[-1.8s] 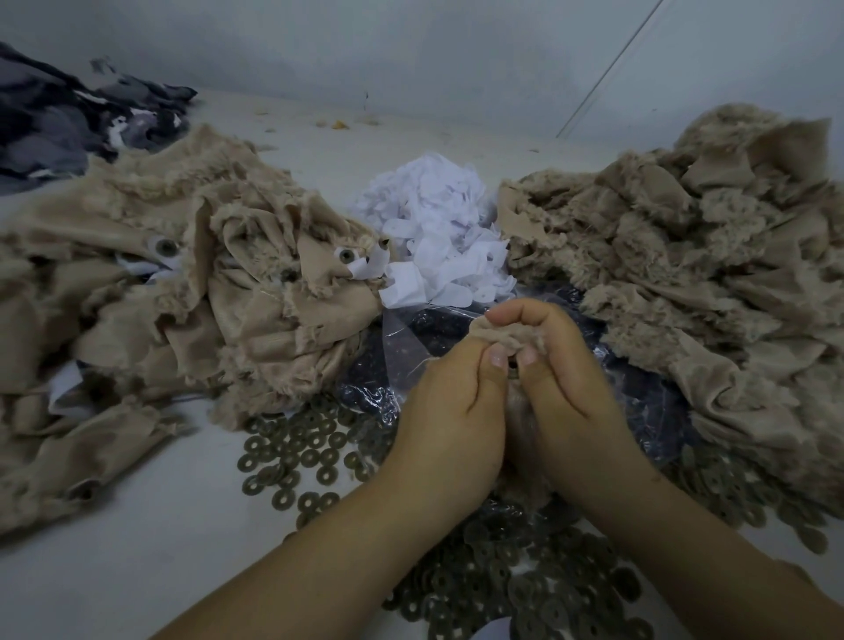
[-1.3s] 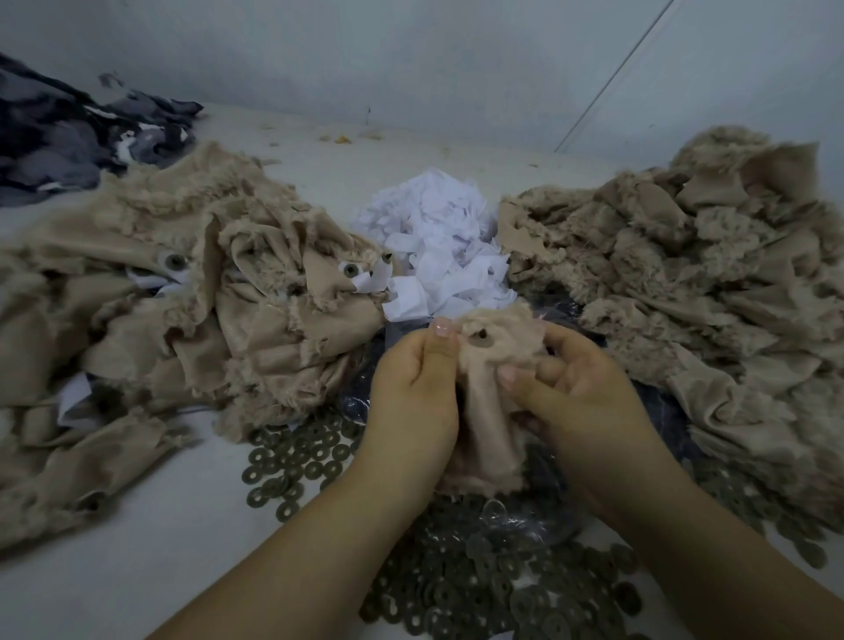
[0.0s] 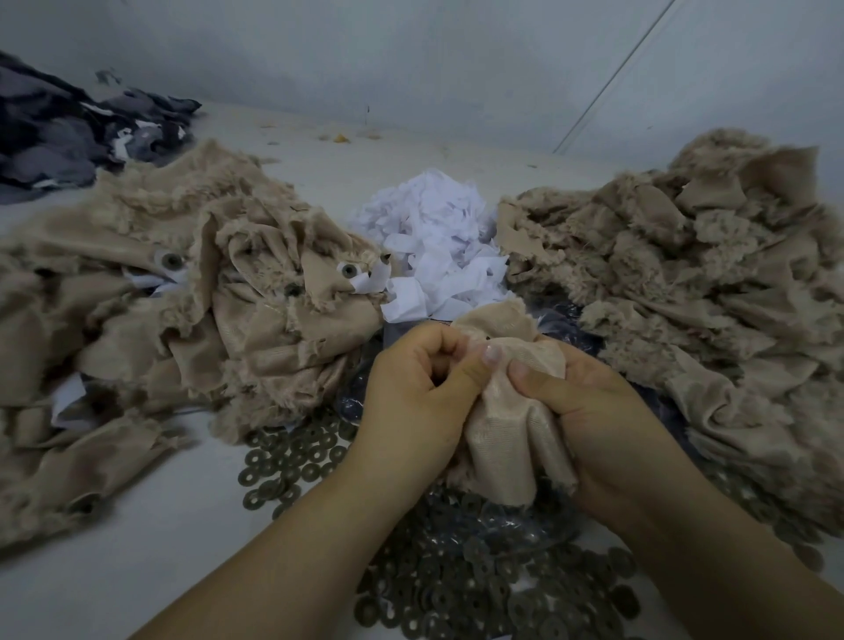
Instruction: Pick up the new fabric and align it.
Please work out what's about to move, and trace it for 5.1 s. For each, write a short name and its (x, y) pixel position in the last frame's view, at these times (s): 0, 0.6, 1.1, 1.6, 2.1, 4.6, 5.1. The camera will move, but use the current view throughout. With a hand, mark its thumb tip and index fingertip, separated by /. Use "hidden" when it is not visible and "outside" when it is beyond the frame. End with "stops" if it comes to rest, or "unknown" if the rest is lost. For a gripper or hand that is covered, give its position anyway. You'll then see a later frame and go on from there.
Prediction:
beige furry fabric piece: (508, 409) (459, 370) (459, 373) (462, 374) (464, 375) (528, 413) (511, 414)
left hand: (492, 341)/(486, 367) (419, 307)/(428, 321) (424, 311)/(434, 326) (426, 311)/(435, 332) (440, 318)/(446, 333) (498, 371)/(489, 379) (500, 380)/(487, 392)
right hand: (508, 359)/(483, 341) (527, 380)/(536, 387) (484, 434)/(475, 423) (500, 398)/(502, 397) (532, 346)/(509, 335) (534, 381)/(488, 393) (501, 367)/(475, 362)

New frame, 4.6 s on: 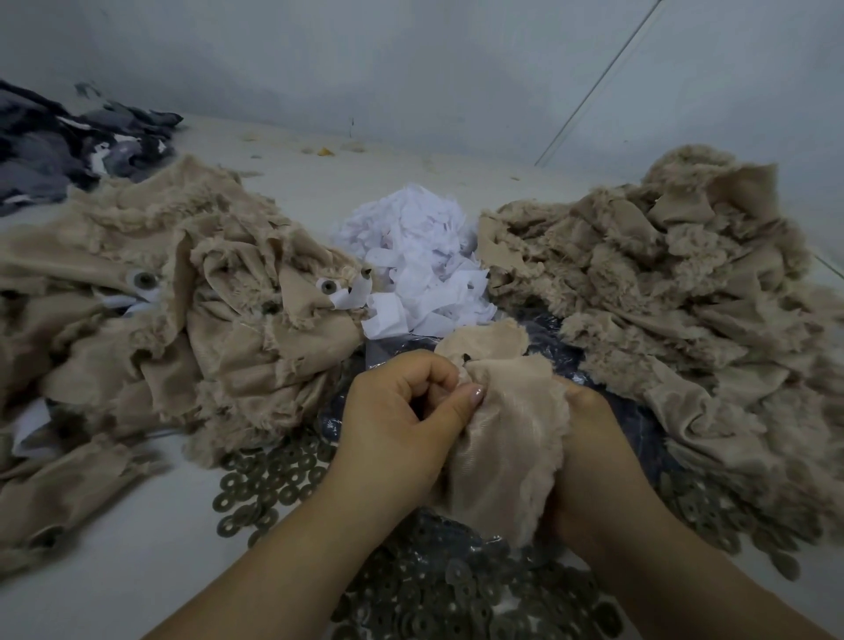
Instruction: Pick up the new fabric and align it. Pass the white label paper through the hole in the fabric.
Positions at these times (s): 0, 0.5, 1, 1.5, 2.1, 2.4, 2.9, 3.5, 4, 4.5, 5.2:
beige furry fabric piece: (508, 429) (490, 432) (486, 430) (483, 430) (491, 432) (494, 429) (486, 433) (475, 430) (470, 436) (461, 438) (439, 417)
white U-shaped label: hidden hidden hidden hidden hidden hidden hidden hidden hidden (421, 315) (449, 317)
left hand: (477, 387)/(467, 396) (479, 397)/(466, 409) (476, 378)/(473, 392) (464, 379)/(471, 399) (464, 382)/(474, 390) (472, 391)/(473, 401) (478, 397)/(487, 372) (434, 374)/(468, 373) (436, 298)/(425, 316) (446, 311)/(459, 314) (406, 290)/(437, 280)
right hand: (514, 396)/(468, 410) (479, 384)/(455, 378) (485, 375)/(476, 373) (483, 381)/(473, 381) (480, 381)/(491, 405) (475, 377)/(522, 434) (491, 375)/(478, 396) (481, 382)/(496, 328) (471, 392)/(480, 350) (462, 384)/(480, 316) (442, 350)/(435, 338)

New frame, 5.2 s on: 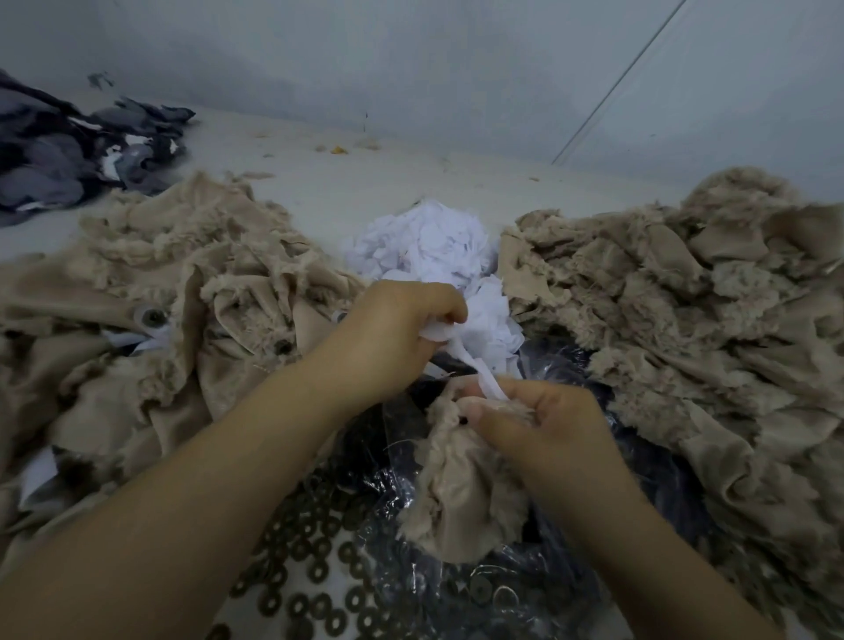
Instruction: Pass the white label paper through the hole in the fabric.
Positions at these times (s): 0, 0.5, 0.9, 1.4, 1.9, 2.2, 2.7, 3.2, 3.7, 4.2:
beige furry fabric piece: (462, 478) (470, 492) (470, 498) (471, 481) (446, 410) (473, 508) (469, 507) (469, 517) (498, 509) (496, 508)
white U-shaped label: (472, 362) (454, 406) (432, 453) (450, 383) (479, 393) (496, 460) (497, 462) (496, 471) (541, 384) (552, 413)
left hand: (426, 328)/(459, 318) (399, 328)/(422, 322) (501, 403)/(496, 395) (417, 346)/(440, 321) (515, 467)/(580, 393) (443, 436)/(473, 396) (470, 419)/(466, 399) (459, 448)/(470, 425) (532, 389)/(550, 318) (523, 395)/(537, 378)
right hand: (465, 400)/(458, 391) (478, 425)/(471, 410) (473, 424)/(474, 410) (479, 422)/(492, 373) (501, 448)/(495, 427) (483, 443)/(483, 406) (477, 440)/(480, 405) (490, 440)/(486, 406) (493, 415)/(485, 401) (498, 414)/(486, 408)

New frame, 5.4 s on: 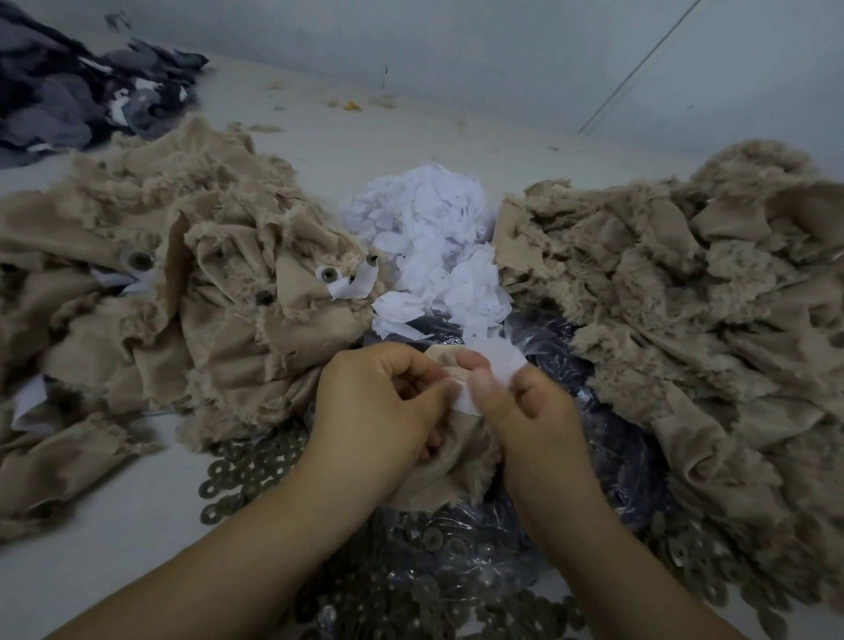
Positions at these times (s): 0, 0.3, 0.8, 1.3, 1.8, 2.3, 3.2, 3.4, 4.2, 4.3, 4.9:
white U-shaped label: (493, 359) (515, 374) (516, 376) (513, 373) (503, 378) (501, 382) (512, 380) (512, 380) (499, 383) (502, 382) (507, 379)
left hand: (453, 379)/(448, 392) (453, 379)/(455, 388) (444, 381)/(440, 375) (449, 387)/(448, 377) (451, 393)/(483, 386) (444, 395)/(463, 396) (453, 404)/(444, 387) (447, 402)/(443, 386) (452, 395)/(452, 392) (455, 394)/(450, 400) (448, 391)/(450, 400)
right hand: (469, 373)/(461, 383) (471, 380)/(455, 372) (470, 384)/(466, 378) (464, 385)/(462, 383) (462, 386)/(454, 381) (457, 388)/(455, 376) (463, 392)/(467, 380) (461, 393)/(465, 381) (458, 388)/(459, 379) (463, 383)/(457, 392) (455, 390)/(456, 389)

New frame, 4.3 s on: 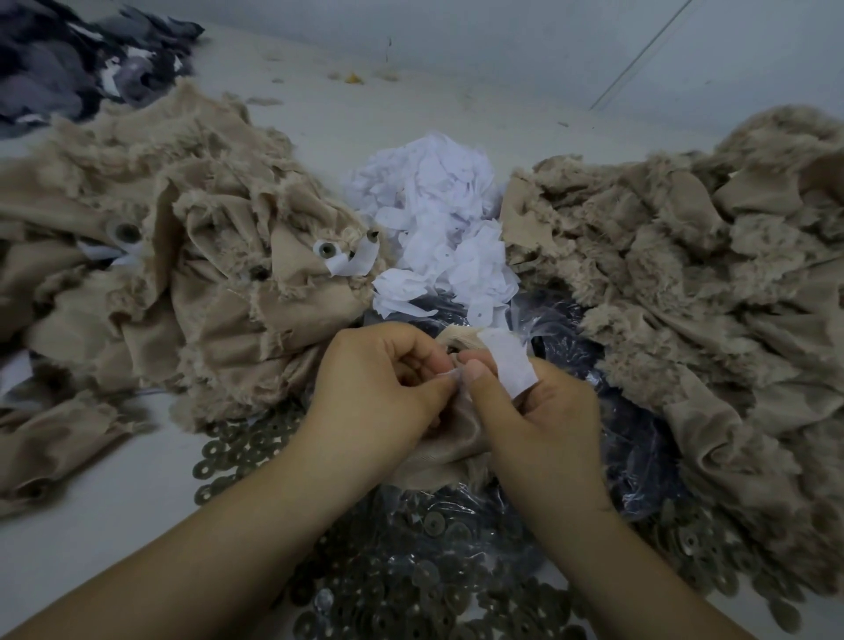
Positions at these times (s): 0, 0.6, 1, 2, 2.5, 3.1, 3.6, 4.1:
beige furry fabric piece: (455, 442) (455, 439) (452, 435) (447, 426) (451, 421) (446, 417) (463, 446) (462, 447)
white U-shaped label: (509, 363) (515, 359) (523, 359) (529, 363) (531, 361) (529, 358) (521, 364) (517, 366)
left hand: (459, 375)/(454, 380) (452, 372)/(454, 381) (455, 376)/(463, 373) (425, 377)/(421, 378) (397, 451)/(387, 451) (329, 464)/(348, 460) (452, 368)/(473, 369) (449, 372)/(463, 371)
right hand: (468, 364)/(461, 372) (459, 371)/(460, 369) (469, 368)/(467, 366) (471, 374)/(469, 364) (471, 367)/(470, 370) (469, 363)/(471, 362) (461, 375)/(464, 384) (456, 378)/(464, 394)

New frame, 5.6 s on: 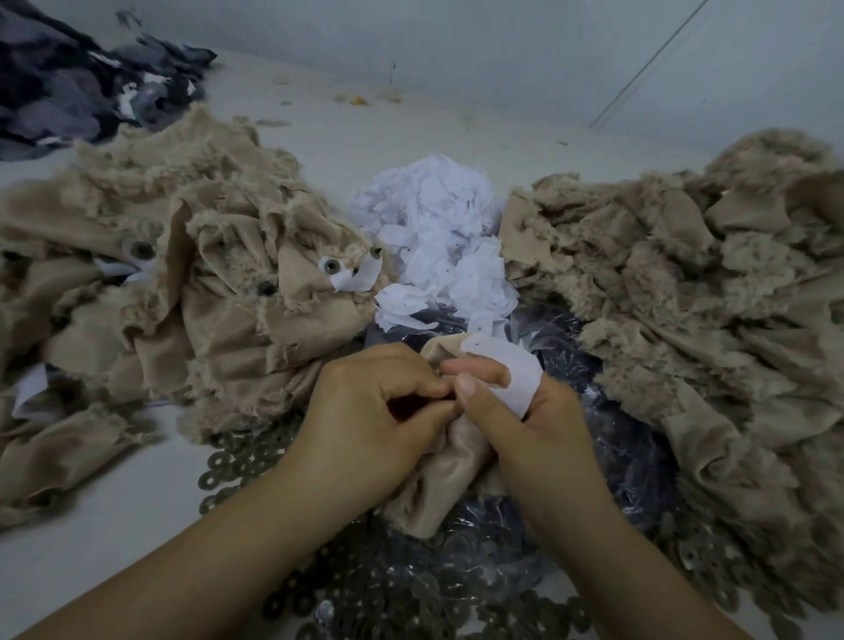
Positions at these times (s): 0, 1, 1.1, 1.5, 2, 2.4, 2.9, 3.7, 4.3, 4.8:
beige furry fabric piece: (451, 459) (454, 441) (451, 448) (452, 437) (466, 417) (461, 419) (473, 431) (478, 412) (453, 392) (453, 380)
white U-shaped label: (517, 372) (516, 362) (505, 399) (500, 440) (513, 426) (498, 434) (501, 451) (467, 419) (442, 392) (440, 380)
dark round washer: hidden (463, 422) (456, 425) (444, 425) hidden hidden hidden hidden hidden hidden
left hand: (455, 400)/(451, 394) (455, 327)/(437, 361) (464, 331)/(448, 362) (448, 304)/(434, 327) (440, 377)/(434, 384) (505, 377)/(482, 357) (492, 386)/(495, 388) (462, 357)/(450, 370) (422, 335)/(423, 337) (416, 322)/(416, 319)
right hand: (462, 377)/(446, 372) (486, 348)/(464, 358) (491, 344)/(463, 355) (484, 360)/(451, 345) (502, 362)/(467, 345) (492, 369)/(458, 348) (473, 352)/(425, 352) (488, 347)/(425, 357) (471, 427)/(443, 396) (475, 462)/(477, 443)

